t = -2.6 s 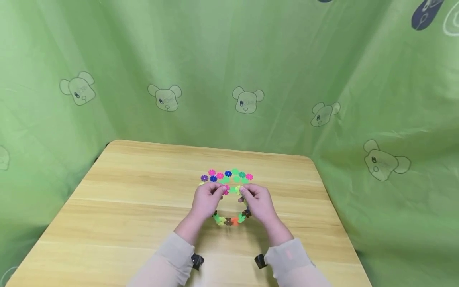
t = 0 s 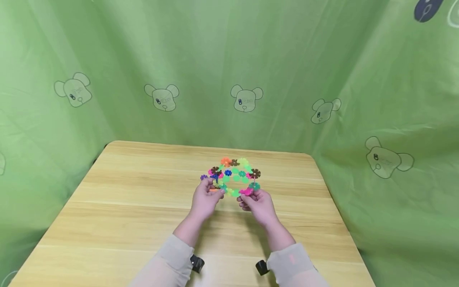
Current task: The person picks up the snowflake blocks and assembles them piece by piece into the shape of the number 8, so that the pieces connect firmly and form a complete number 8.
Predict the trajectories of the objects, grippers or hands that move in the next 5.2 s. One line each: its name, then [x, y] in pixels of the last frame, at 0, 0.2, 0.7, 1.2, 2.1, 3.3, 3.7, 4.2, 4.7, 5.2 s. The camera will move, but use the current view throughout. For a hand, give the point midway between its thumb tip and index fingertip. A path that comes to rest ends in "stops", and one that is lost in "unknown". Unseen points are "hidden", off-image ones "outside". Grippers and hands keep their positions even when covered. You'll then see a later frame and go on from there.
multicolored snowflake block ring: [235, 178] [236, 176] [229, 179] [223, 181] [221, 178] [217, 178] [216, 178] [217, 177] [223, 178] [220, 180]
light green snowflake block: [245, 180] [245, 180] [245, 180] [247, 189] [250, 204] [232, 195] [231, 196] [230, 196] [238, 193] [237, 197]
left hand: [232, 185] [232, 184] [239, 191] [233, 191] [233, 190] [233, 189] [232, 186] [230, 186] [216, 178] [241, 187]
right hand: [252, 195] [251, 197] [245, 200] [258, 186] [259, 202] [245, 195] [242, 195] [241, 195] [251, 191] [250, 194]

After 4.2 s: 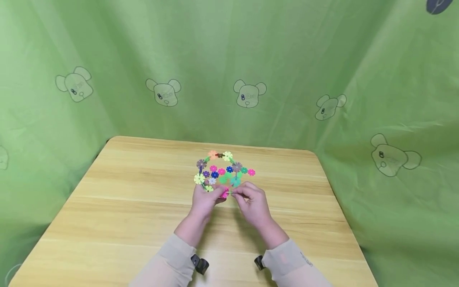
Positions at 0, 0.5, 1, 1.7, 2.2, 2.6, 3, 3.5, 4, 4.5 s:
multicolored snowflake block ring: [219, 174] [225, 175] [222, 177] [212, 185] stops
light green snowflake block: [239, 175] [239, 175] [239, 175] [239, 175] [239, 175] [242, 185] [247, 191] [251, 197] stops
left hand: [232, 183] [218, 174] [243, 184] [241, 196] stops
right hand: [243, 192] [253, 188] [252, 191] [256, 185] [248, 185] [251, 187] [256, 191] [261, 198] stops

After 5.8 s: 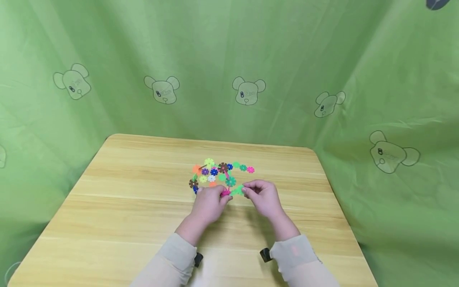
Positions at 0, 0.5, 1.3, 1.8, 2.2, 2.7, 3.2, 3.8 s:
multicolored snowflake block ring: [212, 179] [213, 180] [205, 186] stops
light green snowflake block: [241, 190] [241, 188] [234, 190] stops
pink snowflake block: [250, 169] [250, 169] [250, 169] [251, 175] [253, 187] [253, 192] [240, 183] [240, 186]
left hand: [241, 196] [243, 192] [238, 189] stops
right hand: [254, 187] [253, 186] [263, 178] [259, 181] [264, 186] [262, 191] [252, 183] [251, 185]

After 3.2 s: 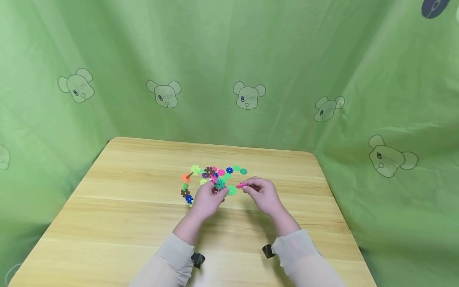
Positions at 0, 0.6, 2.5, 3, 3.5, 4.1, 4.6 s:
multicolored snowflake block ring: [202, 189] [203, 189] [209, 196] [207, 195] [207, 197] [221, 208] [221, 212]
light green snowflake block: [232, 190] [232, 192] [234, 199] [232, 192] [232, 193] [239, 190] [236, 194]
left hand: [237, 190] [238, 191] [241, 197] [240, 190] [242, 191] [235, 189] [249, 185]

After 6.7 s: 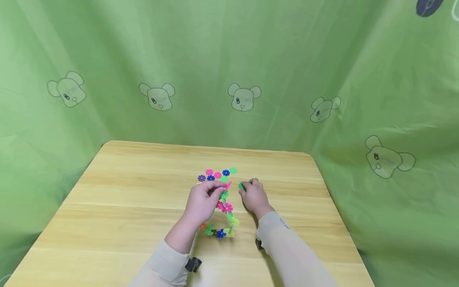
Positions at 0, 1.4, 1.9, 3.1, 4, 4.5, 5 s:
multicolored snowflake block ring: [217, 218] [216, 221] [216, 221] [211, 220] [212, 221] [214, 225] [209, 227]
teal snowflake block: [241, 187] [246, 200] [246, 203] [236, 190] [231, 193] [224, 188] [220, 190]
right hand: [252, 185] [255, 199] [257, 202] [250, 187] [245, 189] [250, 184] [242, 179]

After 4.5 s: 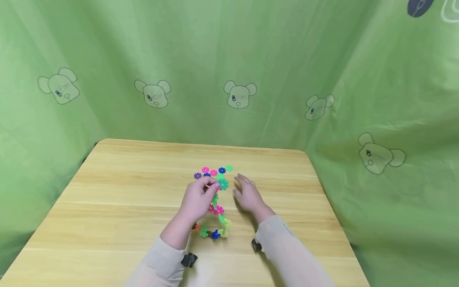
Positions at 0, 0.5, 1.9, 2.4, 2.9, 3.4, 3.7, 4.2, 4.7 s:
multicolored snowflake block ring: [211, 222] [206, 223] [210, 226] [208, 226] [206, 228] [208, 237] [214, 227] [212, 224] [209, 225]
light green snowflake block: [229, 168] [229, 168] [231, 184] [229, 183] [229, 184] [227, 186] [225, 186] [220, 180] [216, 178]

